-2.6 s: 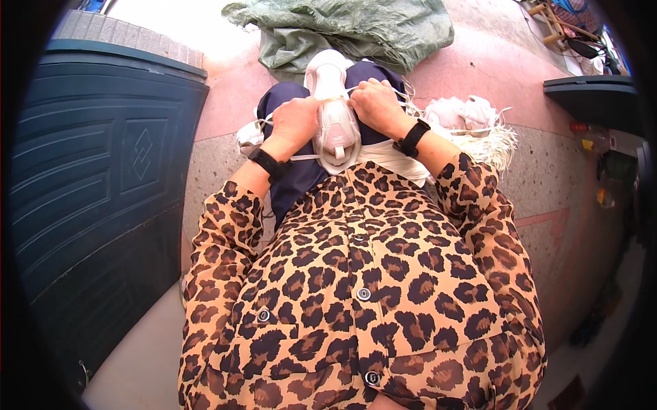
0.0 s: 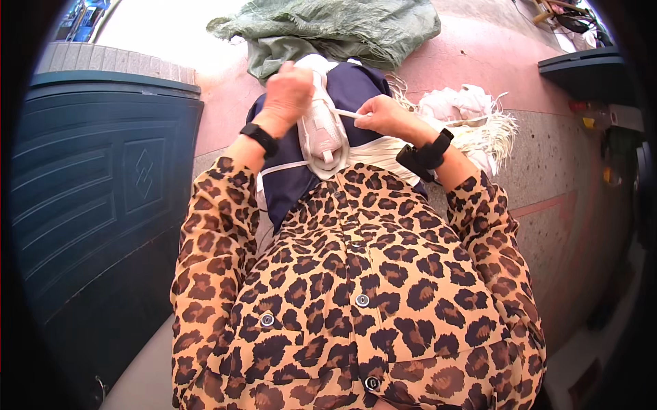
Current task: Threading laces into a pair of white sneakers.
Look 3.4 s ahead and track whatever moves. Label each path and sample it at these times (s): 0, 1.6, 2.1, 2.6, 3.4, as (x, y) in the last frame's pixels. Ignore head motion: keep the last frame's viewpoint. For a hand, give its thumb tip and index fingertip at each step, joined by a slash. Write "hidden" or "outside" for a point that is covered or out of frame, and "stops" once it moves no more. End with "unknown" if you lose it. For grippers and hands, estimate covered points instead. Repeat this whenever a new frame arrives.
flat white shoelace: (347, 114) (360, 102) (364, 100) (374, 94) hidden
left hand: (309, 86)/(305, 83) (290, 96)/(287, 85) (302, 111)/(306, 100) (293, 103)/(289, 106) (298, 104)/(297, 112)
right hand: (358, 122)/(362, 122) (316, 119)/(320, 119) unknown

